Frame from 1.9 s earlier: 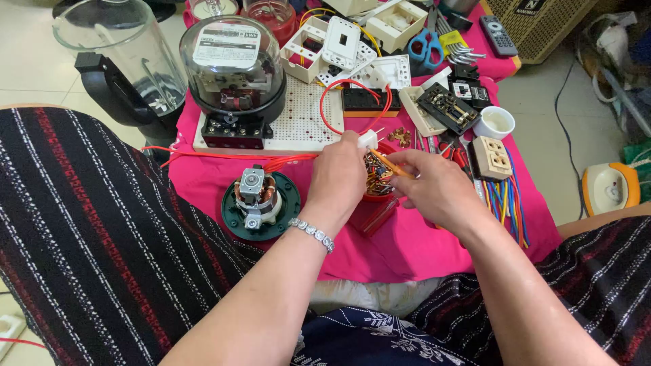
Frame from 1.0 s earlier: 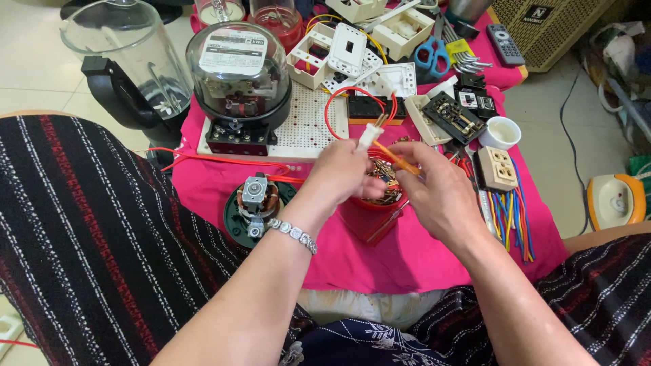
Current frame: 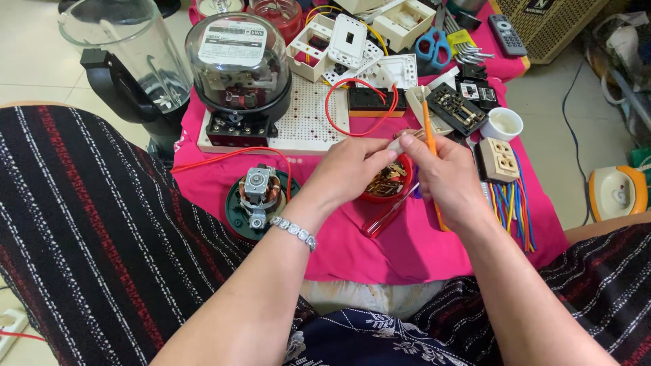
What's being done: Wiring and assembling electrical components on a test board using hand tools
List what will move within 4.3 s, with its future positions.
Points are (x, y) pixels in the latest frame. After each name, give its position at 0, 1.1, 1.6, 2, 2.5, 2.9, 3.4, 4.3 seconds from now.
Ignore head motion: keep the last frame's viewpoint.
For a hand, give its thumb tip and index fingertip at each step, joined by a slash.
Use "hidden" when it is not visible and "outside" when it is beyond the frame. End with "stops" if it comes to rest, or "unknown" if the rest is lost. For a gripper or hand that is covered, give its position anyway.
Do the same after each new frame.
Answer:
orange tester screwdriver: (428, 130) (454, 125) (418, 132) (419, 128) (413, 127) (416, 129) (417, 130) (424, 132)
white plug body half: (397, 147) (371, 131) (384, 144) (386, 147) (390, 151) (391, 149) (388, 145) (358, 114)
red power cord: (280, 158) (284, 175) (287, 176) (289, 178) (289, 179) (290, 178) (291, 180) (333, 208)
left hand: (392, 156)/(395, 146) (355, 131)/(373, 144) (375, 143)/(381, 157) (378, 145)/(386, 165) (383, 148)/(388, 168) (382, 149)/(385, 172) (379, 143)/(385, 168) (354, 113)/(358, 125)
right hand: (405, 135)/(410, 157) (436, 138)/(441, 133) (398, 140)/(403, 138) (397, 141)/(403, 137) (397, 143)/(402, 138) (399, 141)/(402, 136) (396, 138)/(399, 134) (426, 139)/(417, 136)

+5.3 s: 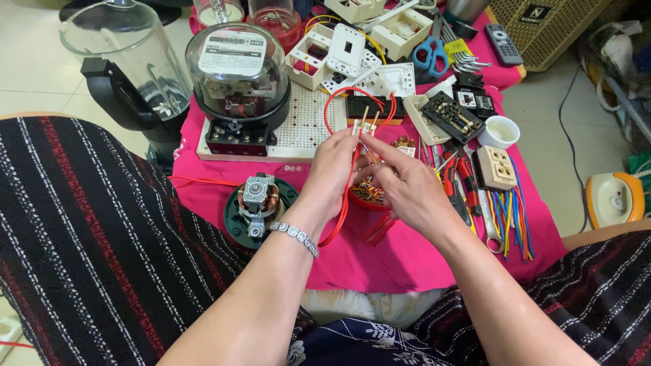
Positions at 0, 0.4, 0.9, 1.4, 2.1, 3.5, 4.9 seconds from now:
red power cord: (343, 213) (344, 213) (334, 226) (349, 226) (351, 233) (355, 242) (333, 232)
left hand: (356, 136)/(362, 131) (358, 130)/(363, 129) (362, 131)/(361, 139) (343, 139)/(342, 138) (339, 137)/(340, 135) (337, 147)/(339, 148) (311, 138)/(315, 134)
right hand: (382, 170)/(362, 143) (380, 170)/(362, 140) (372, 181)/(348, 158) (361, 186)/(339, 163) (359, 190)/(335, 164) (354, 187)/(331, 162) (385, 184)/(369, 161)

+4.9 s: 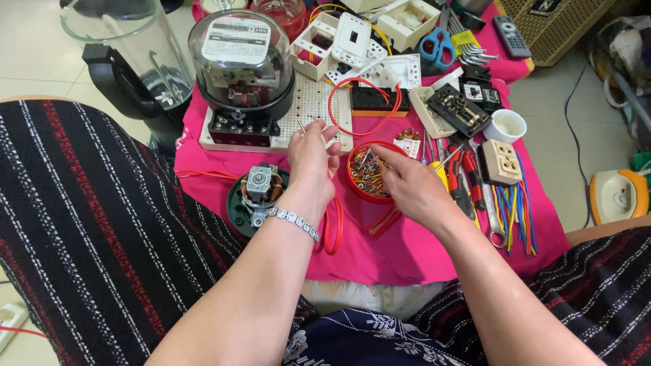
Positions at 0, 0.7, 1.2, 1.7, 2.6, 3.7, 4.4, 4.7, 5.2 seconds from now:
orange tester screwdriver: hidden (430, 155) (413, 140) (408, 151) (472, 114) (485, 174) stops
long red-handled screwdriver: (386, 222) (386, 222) (386, 222) (386, 222) (386, 222) (406, 206) (433, 196) (429, 201) (427, 205)
white plug body half: hidden (329, 130) (382, 161) (395, 150) (416, 130) stops
red power cord: (335, 222) (337, 220) (340, 232) (342, 228) (322, 225) (323, 213) stops
left hand: (314, 128)/(317, 124) (345, 128)/(340, 120) (399, 180)/(396, 163) (376, 137)/(391, 139) (348, 128)/(343, 126) (325, 116)/(325, 121) (330, 120)/(334, 128) (334, 116)/(339, 127) (329, 111)/(333, 123)
right hand: (387, 175)/(372, 151) (425, 166)/(421, 157) (393, 143)/(394, 135) (382, 147)/(376, 156) (466, 141)/(466, 126) (390, 200)/(401, 195) (406, 207)/(401, 180) (405, 205)/(399, 180) (404, 205)/(396, 181)

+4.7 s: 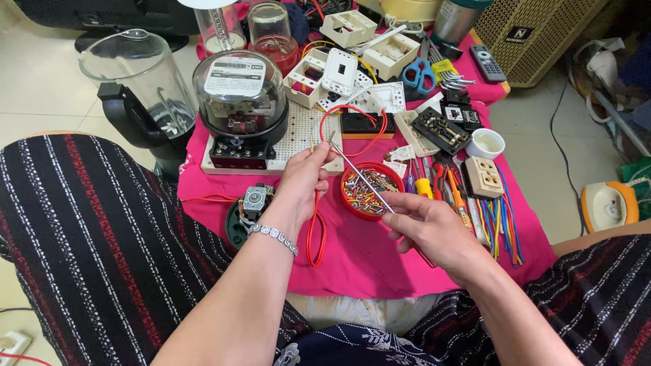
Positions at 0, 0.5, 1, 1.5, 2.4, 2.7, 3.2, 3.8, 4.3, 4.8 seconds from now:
long red-handled screwdriver: (395, 215) (392, 217) (389, 209) (398, 208) (400, 203) (396, 209) (395, 200) (394, 190) (396, 197) (395, 197)
red power cord: (317, 230) (316, 228) (307, 221) (308, 222) (310, 223) (312, 225) (315, 232) (317, 234) stops
left hand: (325, 141)/(330, 151) (320, 137)/(324, 147) (320, 125)/(324, 130) (321, 132)/(323, 137) (323, 132)/(322, 138) (332, 137)/(332, 143) (338, 142)/(339, 144) (344, 142)/(339, 150) (346, 145)/(343, 150) (346, 146)/(348, 151)
right hand: (393, 221)/(387, 198) (391, 221)/(384, 199) (394, 210)/(381, 188) (392, 216)/(384, 188) (394, 210)/(387, 185) (399, 215)/(392, 219) (402, 208)/(398, 211) (401, 199)/(391, 205) (401, 207)/(397, 207) (404, 200)/(395, 210)

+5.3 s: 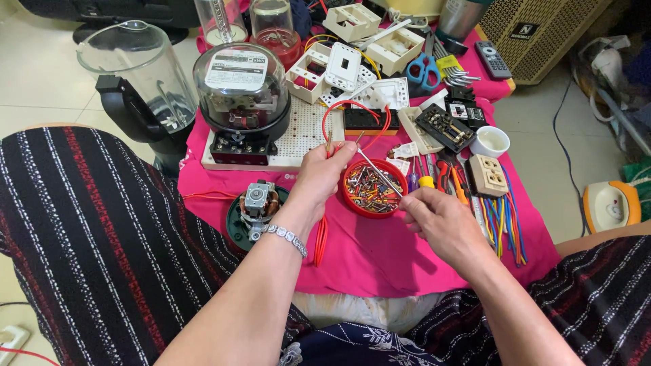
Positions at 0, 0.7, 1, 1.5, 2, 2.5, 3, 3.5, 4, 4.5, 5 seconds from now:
long red-handled screwdriver: (403, 198) (403, 198) (402, 198) (415, 189) (413, 190) (421, 201) (411, 202) (409, 191) (402, 193) stops
red power cord: (321, 237) (322, 237) (321, 236) (322, 236) (323, 244) (321, 235) (331, 220) (329, 215) (322, 217) stops
left hand: (354, 143)/(355, 150) (354, 146)/(356, 152) (355, 146)/(355, 152) (336, 144)/(335, 148) (348, 167)/(347, 170) (335, 151)/(337, 158) (335, 137)/(346, 134) (338, 136)/(340, 135) (332, 125)/(341, 128) (342, 124)/(349, 126) (348, 123)/(351, 128)
right hand: (408, 201)/(400, 211) (409, 198)/(402, 212) (409, 199)/(400, 216) (420, 187)/(408, 202) (416, 189)/(408, 203) (410, 200)/(405, 198) (403, 199)/(397, 183) (404, 190)/(394, 180) (400, 193)/(390, 186) stops

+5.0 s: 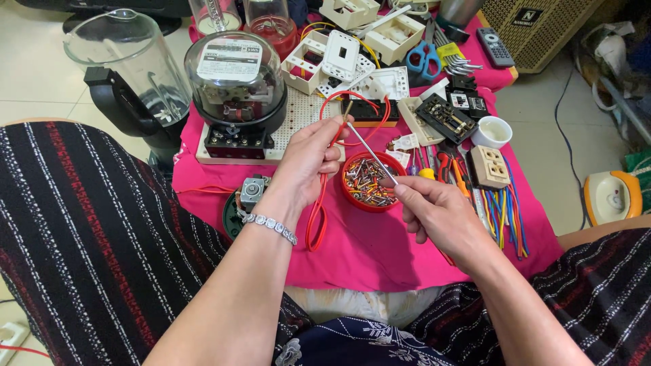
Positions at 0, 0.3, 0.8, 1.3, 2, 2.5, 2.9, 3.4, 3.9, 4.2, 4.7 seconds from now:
long red-handled screwdriver: (399, 186) (402, 185) (405, 185) (405, 185) (404, 186) (404, 184) (404, 183) (405, 201) (409, 186) stops
red power cord: (317, 213) (318, 214) (317, 223) (319, 226) (315, 230) (316, 229) (316, 227) (313, 218) stops
left hand: (343, 115)/(347, 120) (343, 119)/(347, 124) (344, 127)/(351, 131) (347, 131)/(355, 132) (345, 123)/(363, 130) (345, 123)/(350, 124) (348, 127)/(356, 127) (331, 116)/(337, 117) (323, 118)/(325, 109) (328, 119)/(328, 118) (314, 126)/(306, 121)
right hand: (399, 188)/(388, 182) (406, 189)/(394, 184) (409, 190)/(395, 189) (409, 192)/(398, 191) (405, 193)/(397, 195) (406, 191)/(397, 193) (405, 189)/(398, 190) (398, 211)/(393, 202) (406, 194)/(401, 186) stops

